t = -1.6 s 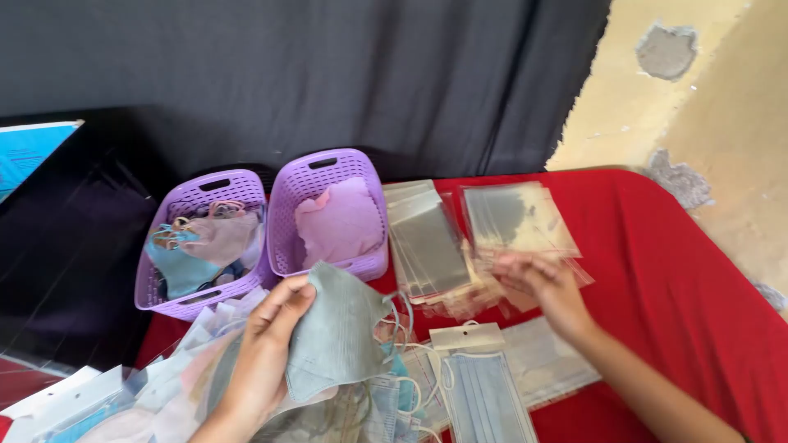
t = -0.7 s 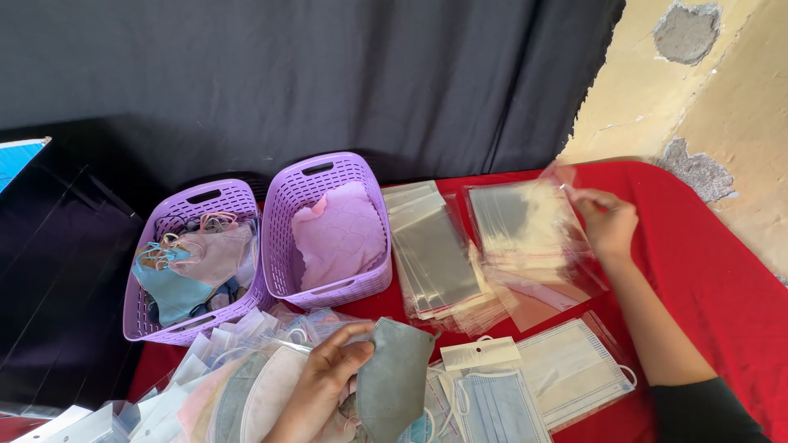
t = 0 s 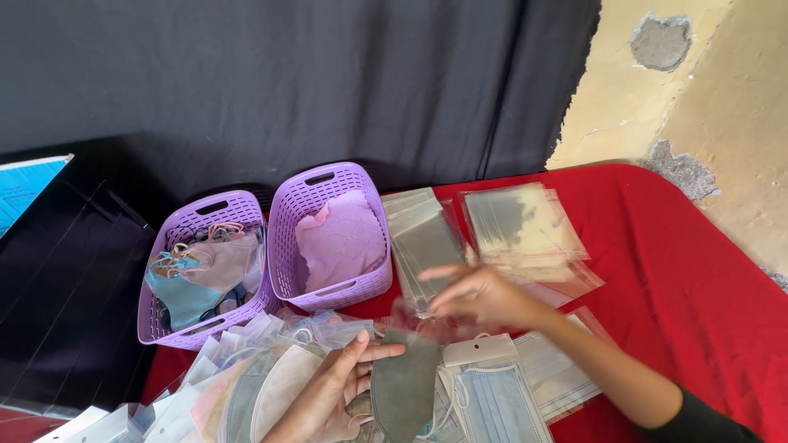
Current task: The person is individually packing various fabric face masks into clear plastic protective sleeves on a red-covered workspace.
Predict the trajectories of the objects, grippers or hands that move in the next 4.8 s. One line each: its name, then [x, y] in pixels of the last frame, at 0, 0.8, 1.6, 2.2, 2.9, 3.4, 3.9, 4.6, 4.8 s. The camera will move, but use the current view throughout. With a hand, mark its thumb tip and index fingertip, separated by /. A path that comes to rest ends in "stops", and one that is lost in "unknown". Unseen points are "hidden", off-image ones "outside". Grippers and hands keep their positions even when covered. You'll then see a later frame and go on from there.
gray fabric mask: [404, 388] [396, 373] [441, 319] [421, 336] [457, 384] [447, 405] [489, 291] [430, 369] [420, 387]
clear plastic sleeve: [425, 326] [414, 367] [368, 314] [368, 364] [457, 378] [386, 427] [383, 412] [378, 422] [383, 413]
left hand: [365, 328]/[406, 349] [383, 365]/[374, 356] [326, 334]/[316, 328] [343, 343]/[351, 327] [270, 388]/[374, 396] [402, 420]/[409, 409] [391, 396]/[387, 381] [393, 401]/[388, 394] [400, 406]/[402, 404]
right hand: [440, 312]/[428, 312] [432, 322]/[410, 321] [456, 312]/[451, 298] [460, 327]/[432, 303] [466, 336]/[455, 332] [429, 392]/[424, 390] [518, 302]/[543, 239] [457, 361]/[442, 330] [444, 382]/[439, 372]

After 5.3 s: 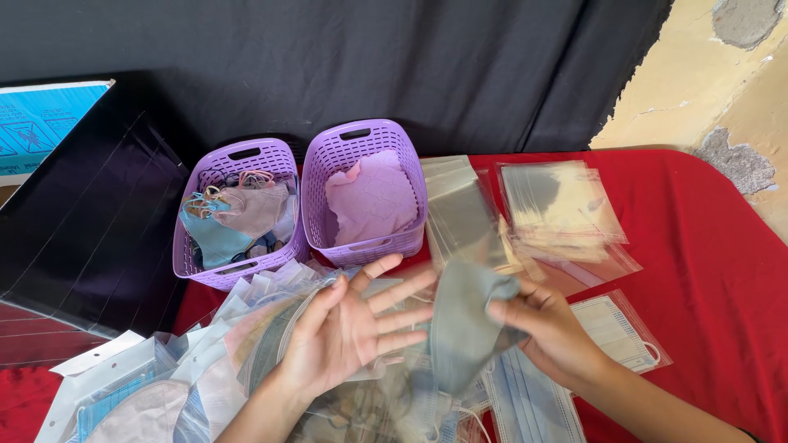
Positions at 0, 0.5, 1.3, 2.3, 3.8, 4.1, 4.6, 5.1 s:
gray fabric mask: [468, 320] [447, 338] [453, 332] [400, 287] [253, 327] stops
light blue fabric mask: [215, 240] [215, 240] [215, 240] [215, 240] [215, 240] [215, 240] [244, 211] [223, 175]
pale mauve fabric mask: [254, 209] [254, 209] [254, 209] [254, 209] [265, 203] [243, 186] [252, 195] [250, 162]
clear plastic sleeve: [419, 345] [439, 334] [449, 336] [409, 284] [254, 333] stops
left hand: [345, 278]/[404, 260] [425, 344]/[430, 330] [425, 323]/[418, 309] [352, 277]/[354, 257] [246, 206]/[244, 205] [223, 190]/[242, 190] [269, 213]/[237, 227] [221, 166]/[204, 160]
right hand: [489, 309]/[479, 297] [474, 344]/[472, 334] [481, 337]/[475, 313] [545, 300]/[523, 278] [487, 328]/[476, 287] stops

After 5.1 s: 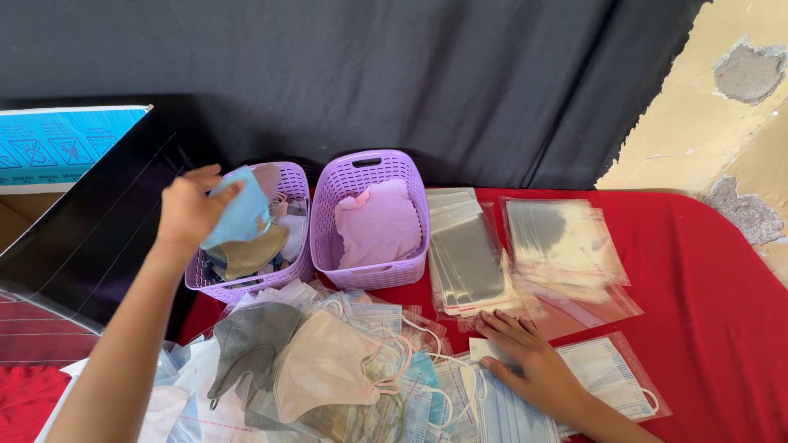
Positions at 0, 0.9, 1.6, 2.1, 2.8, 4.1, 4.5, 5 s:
light blue fabric mask: [238, 209] [434, 398] [436, 375] [433, 377] [419, 380] [466, 355] [472, 394] [463, 397]
pale mauve fabric mask: [266, 183] [304, 193] stops
clear plastic sleeve: hidden [556, 243] [615, 212] [523, 275] [429, 351] [453, 348] [436, 379] [432, 388]
left hand: [239, 186]/[224, 179] [411, 386]/[425, 344] [408, 374]/[430, 354] [391, 334]/[431, 345] [406, 358]/[413, 357] [414, 396]/[439, 411] [339, 318]/[403, 303] [412, 386]/[418, 338]
right hand: [482, 363]/[475, 322] [599, 244]/[602, 239] [638, 208]/[658, 203] [552, 265]/[545, 254] [495, 341]/[478, 321] [542, 311]/[480, 341] [491, 374]/[486, 379] [492, 361]/[471, 372]

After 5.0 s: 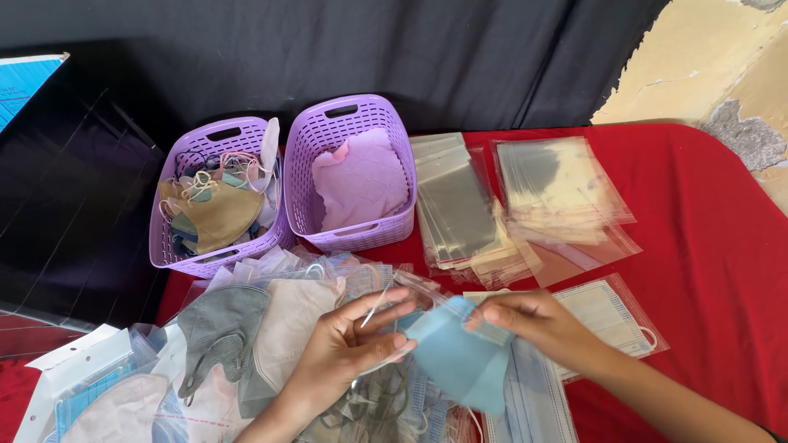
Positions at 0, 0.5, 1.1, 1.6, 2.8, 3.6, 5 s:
light blue fabric mask: [458, 352] [495, 321] [525, 241] [449, 345] [539, 260] [461, 341] [467, 326]
clear plastic sleeve: [425, 345] [425, 349] [415, 341] [434, 346] [436, 379] [414, 389] [394, 390]
left hand: [403, 345]/[407, 296] [408, 345]/[406, 311] [382, 326]/[390, 293] [475, 439]/[471, 355] [412, 338]/[421, 329] [403, 337]/[413, 319] [393, 333]/[390, 340]
right hand: [487, 312]/[465, 324] [513, 310]/[496, 282] [557, 246]/[575, 181] [477, 348]/[458, 327] [577, 280]/[578, 246] [488, 334]/[486, 327] [488, 330]/[490, 328]

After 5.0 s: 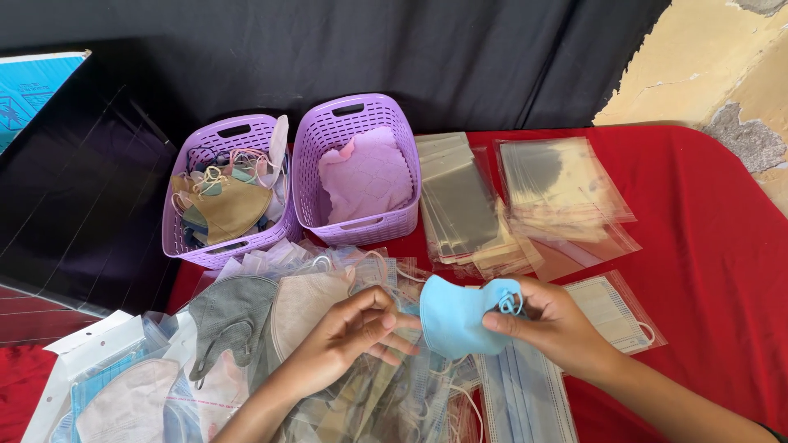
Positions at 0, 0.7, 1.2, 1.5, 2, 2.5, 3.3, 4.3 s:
light blue fabric mask: [465, 316] [450, 343] [454, 345] [454, 354] [497, 301] [487, 324] [467, 298] [472, 312]
clear plastic sleeve: [394, 375] [389, 383] [386, 375] [387, 374] [429, 316] [436, 335] [420, 320] [426, 316]
left hand: [394, 321]/[391, 328] [405, 327]/[412, 334] [400, 321]/[416, 323] [402, 322]/[417, 314] [405, 339]/[403, 263] [424, 350]/[422, 305] [421, 342]/[390, 275] [425, 352]/[392, 318]
right hand: [486, 320]/[488, 319] [468, 335]/[463, 331] [471, 339]/[475, 335] [461, 358]/[462, 340] [506, 311]/[514, 262] [492, 328]/[495, 298] [507, 317]/[543, 326] [500, 313]/[503, 324]

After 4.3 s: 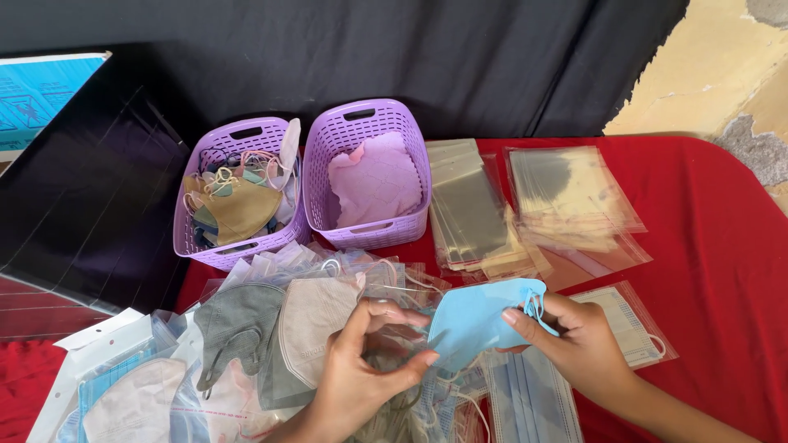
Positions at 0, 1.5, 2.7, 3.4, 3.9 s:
light blue fabric mask: [483, 320] [454, 342] [307, 345] stops
tan fabric mask: [240, 209] [240, 209] [240, 209] [234, 192] [252, 150]
clear plastic sleeve: [437, 322] [450, 340] [312, 341] stops
left hand: [434, 358]/[402, 323] [431, 337]/[419, 301] [292, 306]/[276, 262] [240, 202]/[229, 209] [235, 155]/[228, 164]
right hand: [510, 321]/[513, 333] [482, 342]/[502, 364] [489, 329]/[470, 293] [490, 328]/[469, 292] [494, 319]/[477, 278]

